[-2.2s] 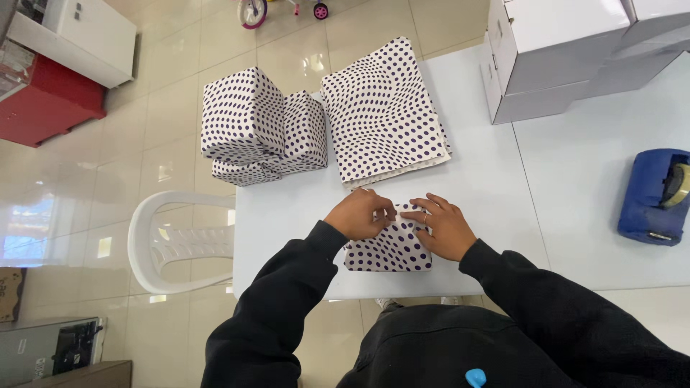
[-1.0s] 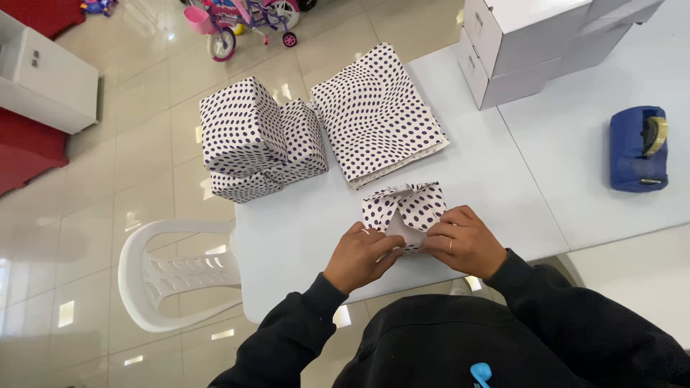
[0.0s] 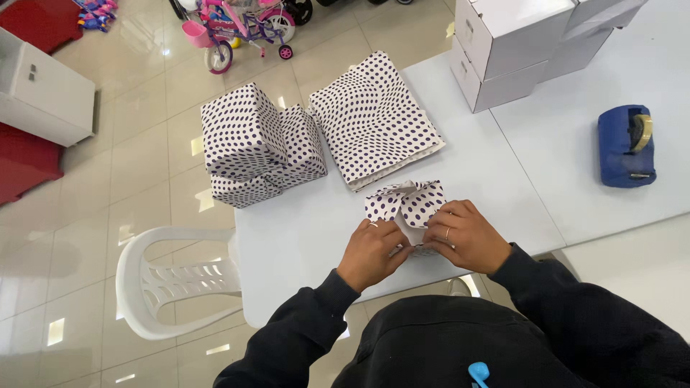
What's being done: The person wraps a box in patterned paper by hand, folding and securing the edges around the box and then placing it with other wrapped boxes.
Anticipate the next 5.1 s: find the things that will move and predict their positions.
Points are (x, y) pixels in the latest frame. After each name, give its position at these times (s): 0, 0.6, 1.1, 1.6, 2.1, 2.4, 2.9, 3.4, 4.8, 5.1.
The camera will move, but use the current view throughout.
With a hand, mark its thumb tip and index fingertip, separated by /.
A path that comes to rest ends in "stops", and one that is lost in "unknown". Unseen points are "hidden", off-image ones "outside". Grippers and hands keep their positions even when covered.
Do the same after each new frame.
polka-dot wrapping paper sheet: (405, 212) (410, 217) (405, 237) (394, 240) (383, 235) (387, 236) (393, 234) (369, 242) (363, 244) (364, 245)
left hand: (408, 249)/(404, 245) (385, 233)/(364, 219) (365, 241)/(372, 220) (351, 222)/(355, 211) (383, 237)/(374, 235) (380, 237)/(377, 237) (385, 237)/(375, 233) (399, 241)/(365, 228) (379, 260)/(360, 228) (379, 261)/(361, 229)
right hand: (425, 243)/(430, 239) (447, 195)/(449, 178) (454, 209)/(441, 210) (426, 276)/(425, 262) (421, 253)/(418, 228) (427, 258)/(416, 233) (422, 212)/(425, 204) (420, 240)/(404, 220) (412, 243)/(409, 241) (415, 245)/(415, 247)

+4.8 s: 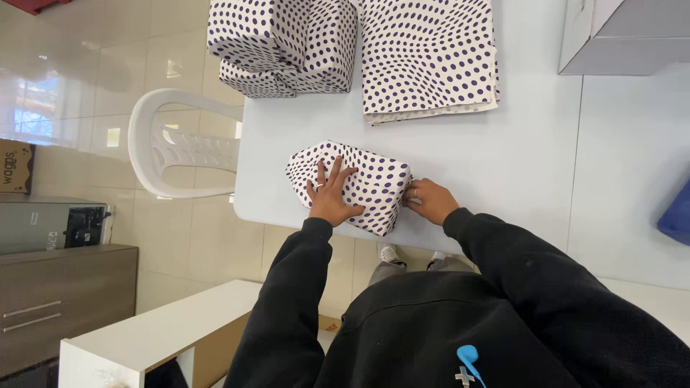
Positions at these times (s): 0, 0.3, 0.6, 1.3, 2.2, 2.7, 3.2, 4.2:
left hand: (362, 211)/(356, 171) (361, 211)/(357, 171) (361, 212)/(356, 171) (352, 187)/(355, 173) (345, 191)/(358, 171) (350, 195)/(364, 172) (350, 195)/(363, 171) (346, 189)/(349, 188)
right hand: (405, 204)/(404, 200) (409, 206)/(408, 207) (429, 219)/(428, 216) (412, 209)/(426, 183) (386, 214)/(385, 190) (364, 189)/(371, 175) (358, 191)/(357, 185) (359, 195)/(361, 194)

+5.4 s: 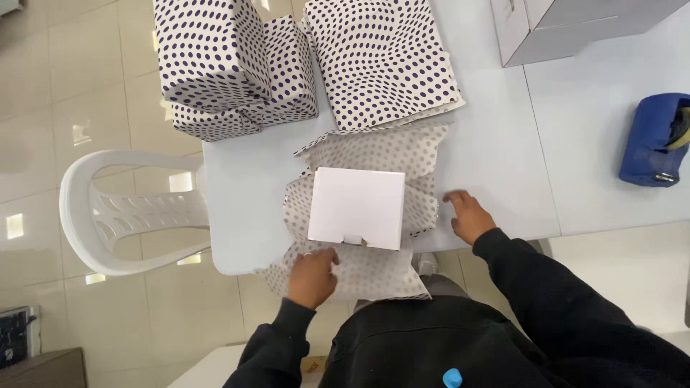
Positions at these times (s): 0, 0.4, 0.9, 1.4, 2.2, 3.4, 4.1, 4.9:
white cardboard box: (357, 208) (357, 208) (357, 208) (357, 208) (357, 208) (357, 208) (357, 208) (388, 209)
left hand: (331, 277)/(336, 265) (447, 274)/(429, 237) (441, 259)/(431, 222) (438, 227)/(430, 216) (434, 213)/(428, 211) (437, 228)/(436, 225) (449, 260)/(437, 249) (358, 212)/(345, 198)
right hand: (451, 221)/(445, 203) (435, 208)/(434, 203) (437, 221)/(444, 207) (445, 219)/(436, 210) (452, 222)/(441, 213) (464, 212)/(446, 198) (455, 217)/(439, 211) (411, 209)/(417, 202)

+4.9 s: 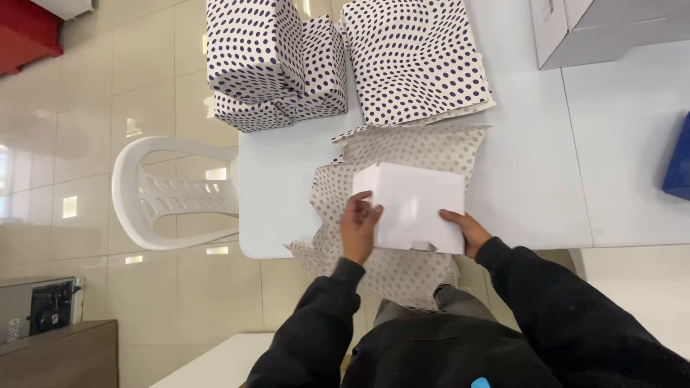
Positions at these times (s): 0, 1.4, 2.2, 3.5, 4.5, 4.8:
polka-dot wrapping paper sheet: (377, 221) (386, 214) (337, 245) (306, 226) (296, 220) (312, 208)
white cardboard box: (410, 207) outside hidden hidden hidden hidden
left hand: (380, 207)/(368, 194) (316, 273)/(315, 270) (213, 256)/(213, 260) (307, 191)/(298, 166) (203, 251)/(202, 257) (256, 223)/(251, 225)
right hand: (434, 210)/(440, 204) outside (453, 208)/(453, 187) (324, 189)/(317, 155) (343, 207)/(349, 176) (346, 205)/(353, 176)

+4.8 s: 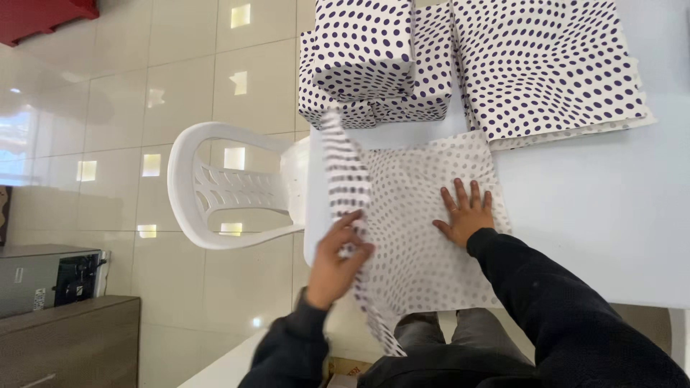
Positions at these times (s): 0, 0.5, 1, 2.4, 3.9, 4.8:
polka-dot wrapping paper sheet: (410, 226) (433, 223) (438, 221) (394, 226) outside outside
left hand: (368, 247)/(361, 249) (476, 234)/(469, 237) (439, 226)/(427, 209) (338, 209)/(330, 204) (498, 189)/(473, 122) (548, 172)/(520, 171)
right hand: (433, 222)/(443, 189) (465, 182)/(459, 184) (473, 176)/(479, 175) (423, 181)/(432, 181) outside outside

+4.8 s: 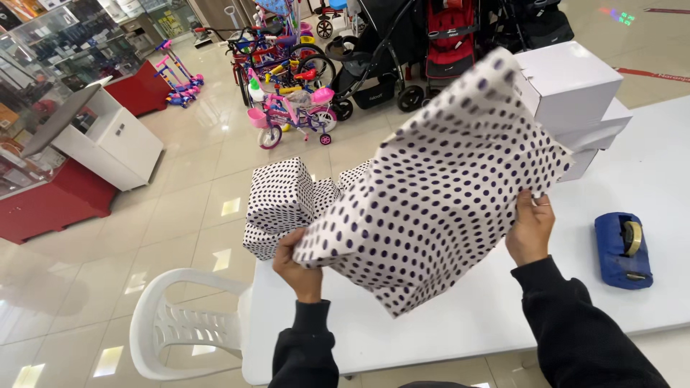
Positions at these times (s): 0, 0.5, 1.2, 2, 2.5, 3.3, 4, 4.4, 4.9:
polka-dot wrapping paper sheet: (431, 194) (352, 271) (341, 293) (367, 252) (405, 276) (442, 247) (416, 300) (414, 305) (407, 305)
left hand: (318, 235)/(305, 235) (269, 245)/(258, 244) (218, 285)/(208, 284) (241, 270)/(245, 292) (329, 243)/(280, 215) (324, 251)/(320, 242) (376, 281)/(361, 269) (417, 296)/(415, 271) (366, 293)/(351, 267)
right hand: (528, 188)/(526, 183) (471, 155)/(474, 132) (417, 186)/(420, 194) (453, 171)/(455, 166) (435, 201)/(459, 176) (523, 166)/(550, 149) (474, 295)/(495, 284) (397, 279)/(402, 265) (451, 274)/(473, 262)

